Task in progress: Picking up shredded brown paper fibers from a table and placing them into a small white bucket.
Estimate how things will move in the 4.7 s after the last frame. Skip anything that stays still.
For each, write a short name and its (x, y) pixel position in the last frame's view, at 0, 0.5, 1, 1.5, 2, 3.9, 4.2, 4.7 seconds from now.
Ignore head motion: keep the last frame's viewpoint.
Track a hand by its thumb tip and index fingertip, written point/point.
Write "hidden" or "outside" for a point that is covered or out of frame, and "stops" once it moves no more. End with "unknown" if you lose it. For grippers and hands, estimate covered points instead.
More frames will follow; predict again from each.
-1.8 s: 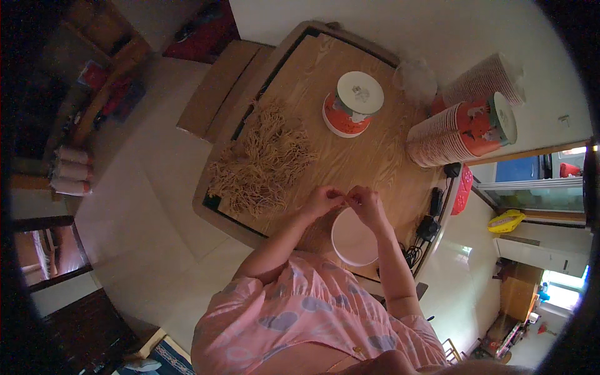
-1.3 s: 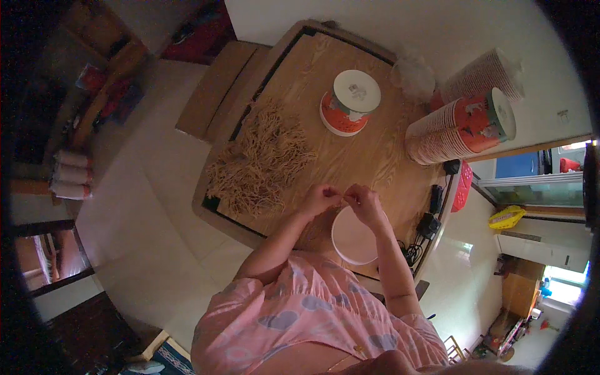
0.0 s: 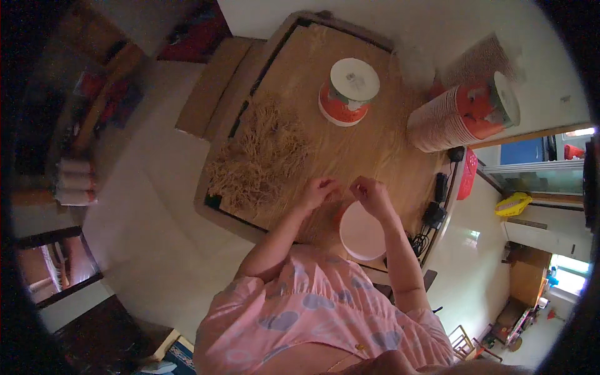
orange paper bucket with white inside: (363, 232) (360, 232) (363, 230) (362, 230) (360, 231) (357, 235) (352, 234) (349, 238)
left hand: (337, 187)/(339, 188) (343, 186)/(343, 182) (347, 179)/(347, 178) (348, 181)/(346, 181) (345, 183)/(344, 183) (342, 186)/(342, 182) (348, 207)/(346, 199) (347, 224)/(342, 222)
right hand: (355, 189)/(356, 187) (353, 189)/(353, 187) (356, 182)/(354, 184) (459, 279)/(458, 280) (485, 287)/(483, 288) (360, 200)/(360, 203) (361, 201)/(361, 202) (361, 215)/(360, 216)

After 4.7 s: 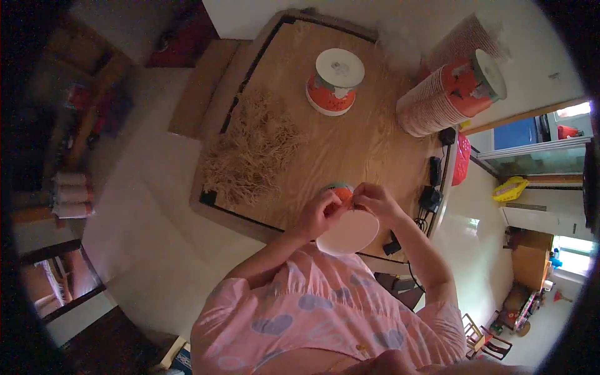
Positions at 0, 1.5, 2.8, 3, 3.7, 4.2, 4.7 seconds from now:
orange paper bucket with white inside: (346, 223) (347, 230) (347, 231) (347, 230) (346, 228) (342, 215) (345, 186)
left hand: (343, 209)/(338, 208) (346, 202)/(344, 201) (343, 202)/(341, 201) (344, 202)/(342, 201) (345, 201)/(341, 201) (343, 185)/(338, 182) (314, 186)/(312, 185)
right hand: (356, 199)/(355, 200) (356, 214)/(359, 214) (355, 215)/(357, 215) (355, 213)/(357, 215) (366, 219)/(360, 215) (368, 194)/(369, 187) (375, 194)/(381, 190)

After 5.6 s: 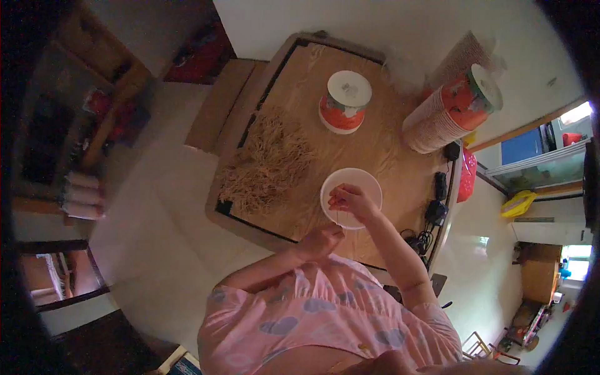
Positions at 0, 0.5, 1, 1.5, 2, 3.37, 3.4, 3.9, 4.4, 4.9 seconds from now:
brown paper twine strand: (336, 212) (346, 214) (351, 208) (336, 204) (343, 209) (334, 191) (334, 191) (334, 191) (330, 191) (327, 186)
left hand: (338, 242)/(339, 239) (332, 251)/(332, 248) (337, 253)/(336, 252) (332, 212)/(333, 198) (337, 212)/(340, 208) (332, 192)/(331, 196) (331, 191)/(331, 196) (329, 191)/(329, 195) (326, 194)/(324, 193) (318, 187)/(319, 183)
right hand: (338, 191)/(333, 194) (354, 204)/(354, 204) (358, 192)/(358, 192) (343, 205)/(339, 208) (345, 212)/(342, 215) (339, 198)/(339, 197) (338, 198)/(338, 196) (338, 196)/(339, 195) (336, 196)/(337, 195) (332, 191)/(335, 191)

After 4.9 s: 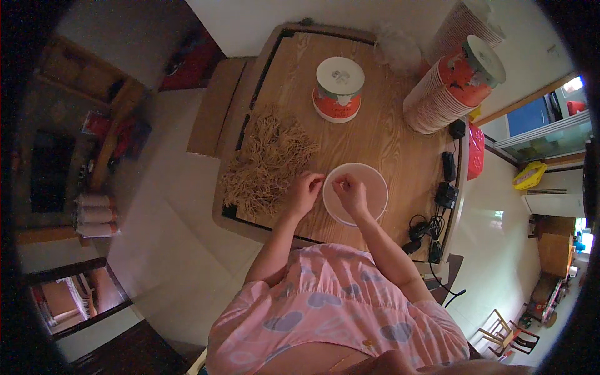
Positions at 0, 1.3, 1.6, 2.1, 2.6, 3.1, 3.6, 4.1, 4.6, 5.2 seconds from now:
orange paper bucket with white inside: (355, 194) (377, 202) (377, 201) (368, 224) (363, 225) (363, 226) (366, 224) stops
brown paper twine strand: (329, 180) (340, 205) (341, 192) (354, 188) (356, 186) (356, 185) (362, 186) stops
left hand: (319, 183)/(321, 177) (343, 193)/(348, 197) (339, 195)/(344, 191) (351, 183)/(354, 183) (360, 191)/(359, 186) (360, 188)/(359, 190) (362, 189)/(360, 190) (360, 187)/(360, 190) (359, 188)/(358, 192) (357, 189)/(355, 186)
right hand: (335, 184)/(338, 184) (326, 227)/(327, 218) (340, 195)/(342, 190) (354, 189)/(360, 188) (358, 184)/(360, 184) (358, 181)/(365, 186) (360, 181)/(363, 183) (359, 173)/(366, 177) (363, 180)/(368, 185) (365, 181)/(364, 181)

